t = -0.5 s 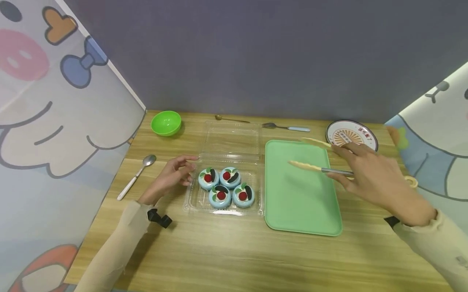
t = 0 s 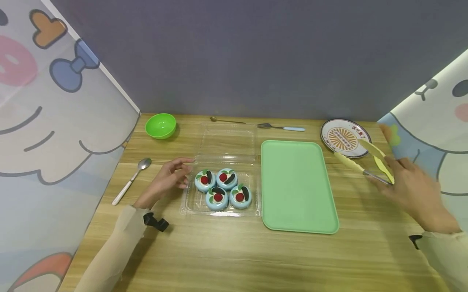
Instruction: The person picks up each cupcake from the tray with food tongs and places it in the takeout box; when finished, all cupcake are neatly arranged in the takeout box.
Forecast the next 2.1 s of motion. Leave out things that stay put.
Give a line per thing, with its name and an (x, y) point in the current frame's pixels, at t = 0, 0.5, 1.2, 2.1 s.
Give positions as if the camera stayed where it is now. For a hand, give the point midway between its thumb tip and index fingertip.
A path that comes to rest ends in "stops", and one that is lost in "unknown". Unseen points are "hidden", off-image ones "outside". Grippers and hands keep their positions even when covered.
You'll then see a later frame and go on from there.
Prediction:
yellow-tipped food tongs: (382, 172) (381, 193) (370, 193) (370, 192)
right hand: (382, 169) (381, 191) (375, 193) (372, 184)

